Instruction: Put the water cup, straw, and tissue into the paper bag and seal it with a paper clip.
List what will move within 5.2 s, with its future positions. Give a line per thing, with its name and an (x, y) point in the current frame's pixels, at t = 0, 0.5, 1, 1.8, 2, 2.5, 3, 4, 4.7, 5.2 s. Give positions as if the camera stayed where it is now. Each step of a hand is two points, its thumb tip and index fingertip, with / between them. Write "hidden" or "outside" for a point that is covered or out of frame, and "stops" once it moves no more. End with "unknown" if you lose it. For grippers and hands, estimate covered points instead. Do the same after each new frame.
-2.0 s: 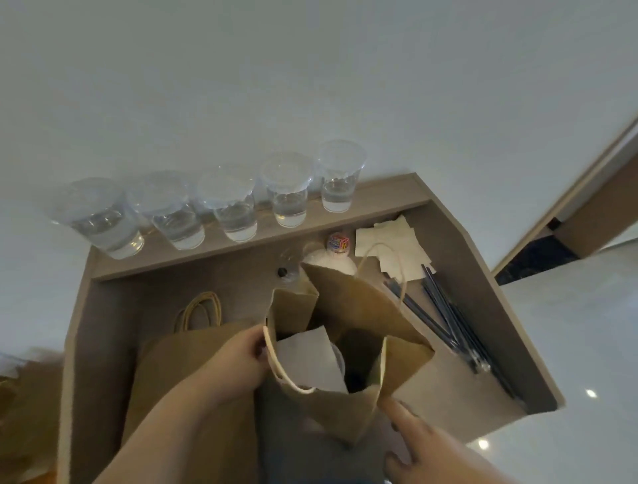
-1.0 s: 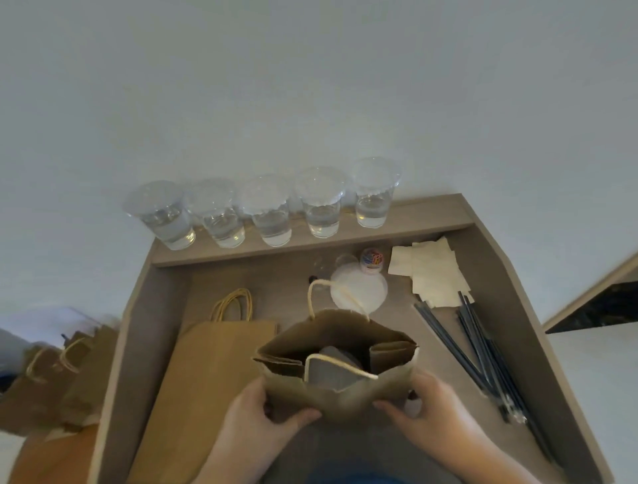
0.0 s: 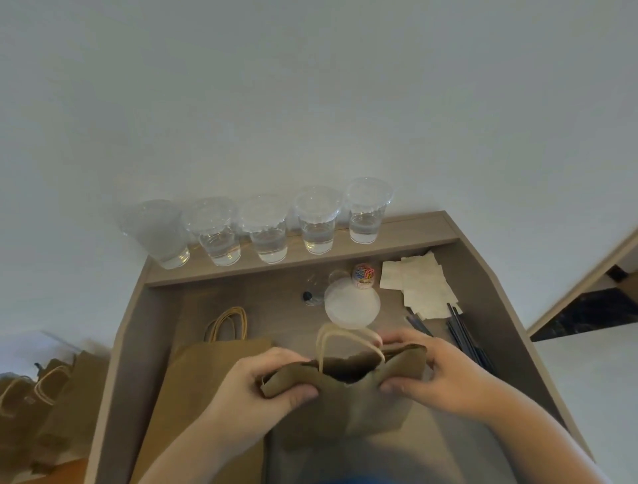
blue paper clip: hidden hidden hidden hidden hidden hidden (340, 305) (330, 316) hidden hidden
left hand: (317, 385)/(315, 365) (302, 374)/(310, 371) (302, 394)/(308, 369) (301, 390)/(303, 367) (302, 391)/(302, 367) (302, 394)/(302, 366) (265, 330)/(292, 322) (323, 319)/(320, 319) (350, 445)/(326, 337) (345, 361)/(328, 366)
right hand: (378, 382)/(366, 350) (408, 292)/(380, 321) (370, 266)/(376, 282) (366, 277)/(364, 280) (370, 274)/(365, 278) (370, 275)/(364, 273) (345, 305)/(342, 299) (333, 314)/(326, 313) (348, 325)/(353, 332) (340, 351)/(351, 358)

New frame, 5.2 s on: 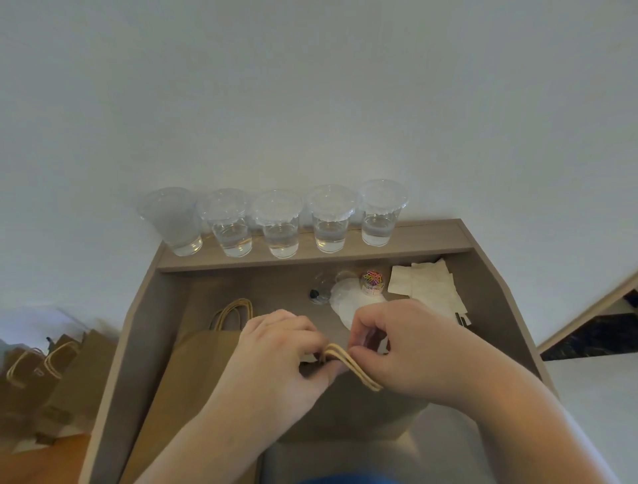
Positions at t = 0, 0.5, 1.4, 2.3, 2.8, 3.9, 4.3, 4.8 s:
brown paper bag: (344, 404) (339, 410) (335, 407) (343, 400) (340, 388) (386, 392) outside hidden
blue paper clip: hidden hidden hidden hidden (339, 344) (374, 356) (425, 438) hidden
left hand: (350, 361)/(332, 365) (343, 364)/(344, 365) (347, 360)/(351, 361) (336, 357)/(335, 349) (324, 345)/(328, 335) (325, 373)/(328, 362) outside/(317, 447) unknown
right hand: (346, 350)/(356, 358) (336, 356)/(346, 363) (339, 358)/(350, 360) (338, 343)/(344, 353) (375, 350)/(347, 322) (423, 353)/(419, 355) (501, 413)/(442, 383) unknown

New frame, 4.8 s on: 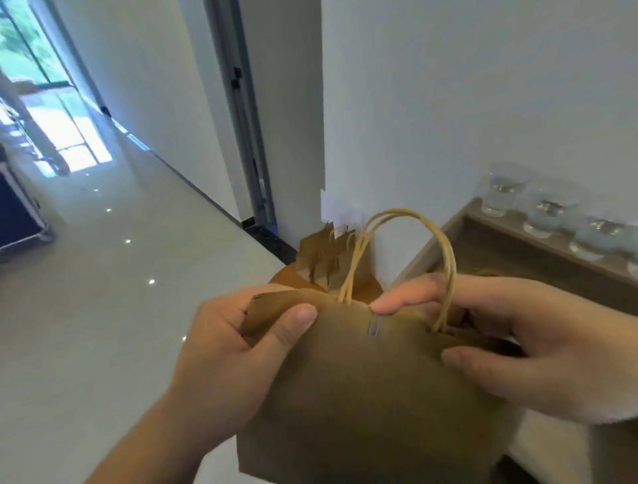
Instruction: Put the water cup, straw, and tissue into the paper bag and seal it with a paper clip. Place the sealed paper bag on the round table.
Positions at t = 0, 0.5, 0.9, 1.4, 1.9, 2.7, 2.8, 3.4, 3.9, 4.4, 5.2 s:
brown paper bag: (374, 394) (187, 380) (204, 292) (229, 243) (265, 219) (367, 260) (366, 262) (363, 258) (366, 265) stops
blue paper clip: (375, 324) (181, 327) (205, 250) (228, 215) hidden hidden hidden hidden hidden hidden hidden
brown paper bag: (456, 298) (456, 298) (456, 298) (456, 298) (456, 298) (456, 298) (456, 298) (456, 298) (456, 298) (456, 298) (451, 320)
left hand: (303, 308)/(318, 298) (134, 318)/(143, 307) (170, 243)/(177, 232) (213, 211)/(215, 199) (243, 175)/(244, 155) (314, 193)/(322, 183) (314, 194)/(322, 185) (319, 196)/(327, 180) (326, 212)/(339, 195) (386, 242)/(406, 226) (464, 315)/(478, 307)
right hand: (423, 343)/(370, 292) (175, 351)/(181, 354) (206, 266)/(230, 277) (227, 220)/(239, 230) (270, 199)/(270, 203) (371, 252)/(367, 257) (369, 256)/(366, 260) (352, 250)/(370, 255) (377, 222)/(400, 220) (437, 312)/(458, 314) (473, 338)/(493, 351)

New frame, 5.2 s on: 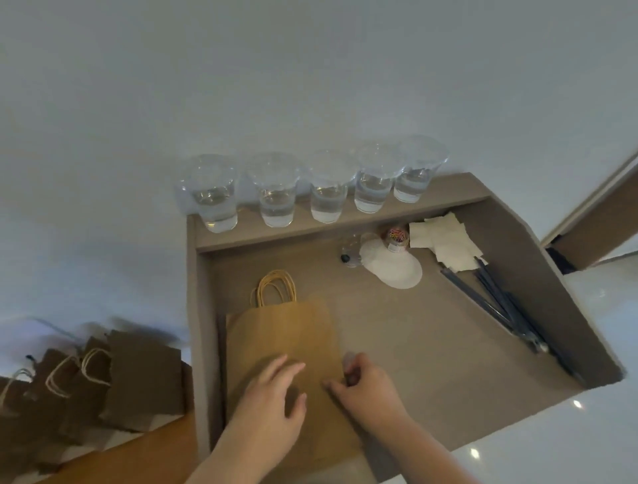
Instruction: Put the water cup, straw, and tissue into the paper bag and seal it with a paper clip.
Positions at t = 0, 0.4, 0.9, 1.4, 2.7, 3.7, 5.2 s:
brown paper bag: (287, 374) (291, 371) (307, 375) (358, 340) (419, 315) (449, 290) (463, 310)
clear lidded water cup: (418, 170) (418, 170) (418, 170) (418, 170) (418, 170) (426, 167) (450, 279)
left hand: (308, 389)/(307, 356) (322, 404)/(313, 358) (351, 397)/(340, 374) (367, 335)/(349, 324) (356, 314)/(353, 275) (421, 273)/(422, 261) (417, 283)/(411, 266)
right hand: (326, 384)/(348, 378) (312, 353)/(331, 346) (331, 339)/(346, 336) (395, 318)/(368, 295) (489, 289)/(469, 277) (488, 146)/(475, 137) (499, 306)/(443, 241)

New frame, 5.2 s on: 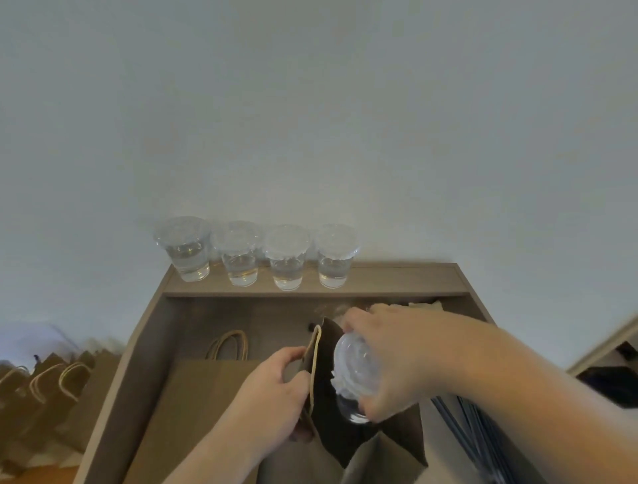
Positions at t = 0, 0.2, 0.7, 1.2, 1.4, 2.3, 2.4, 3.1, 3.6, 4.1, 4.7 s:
brown paper bag: (364, 414) (351, 413) (365, 416) (365, 416) (362, 401) (382, 391) (382, 392) (376, 402) (376, 406) (378, 405) (390, 371)
clear lidded water cup: (357, 374) (350, 378) (361, 427) (354, 418) stops
black wrapped straw: hidden hidden hidden hidden hidden hidden hidden (418, 397) (448, 348) (399, 318) hidden
left hand: (312, 370)/(316, 351) (312, 372)/(313, 354) (315, 379)/(327, 355) (306, 377)/(318, 357) (308, 376)/(312, 354) (323, 372)/(323, 344) (321, 374)/(323, 345) (316, 380)/(315, 349) (317, 378)/(316, 345) (315, 378)/(315, 346) (319, 366)/(323, 336)
right hand: (359, 418)/(341, 333) (347, 421)/(336, 344) (352, 412)/(341, 382) (337, 423)/(330, 406) (359, 352)/(348, 359) (422, 390)/(431, 396) (423, 396)/(428, 397) (417, 404)/(423, 409) (444, 336)/(449, 342) (389, 342)/(375, 313) (425, 338)/(420, 323)

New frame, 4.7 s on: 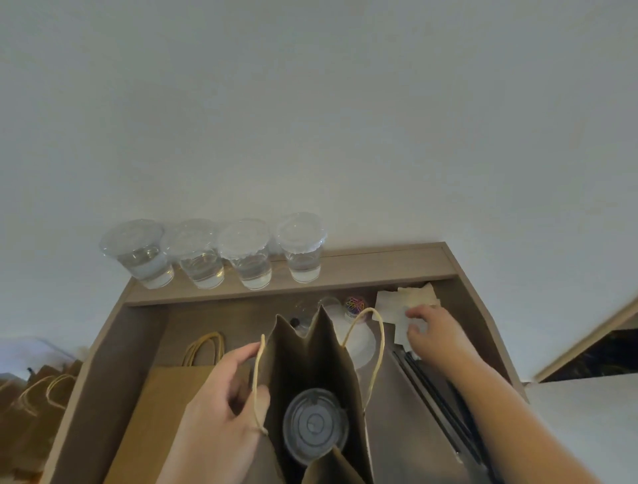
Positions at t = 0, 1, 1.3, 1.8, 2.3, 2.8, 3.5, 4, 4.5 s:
brown paper bag: (315, 404) (337, 433) (328, 440) (304, 443) (262, 452) (323, 425) (297, 430) (304, 442) (304, 420)
white paper tissue: (421, 309) (420, 306) (447, 304) (292, 372) (245, 445) (313, 404) (294, 428) hidden hidden
left hand: (270, 381)/(270, 348) (268, 395)/(264, 356) (262, 387)/(261, 356) (263, 392)/(261, 362) (249, 378)/(249, 334) (269, 402)/(284, 373) (259, 451)/(232, 398) (273, 414)/(269, 401) (272, 402)/(270, 397)
right hand: (409, 329)/(404, 312) (413, 318)/(410, 322) (458, 294)/(452, 311) (327, 384)/(325, 390) outside outside/(349, 450) (358, 471)/(376, 371) (362, 392)/(340, 384) (369, 333)/(347, 360)

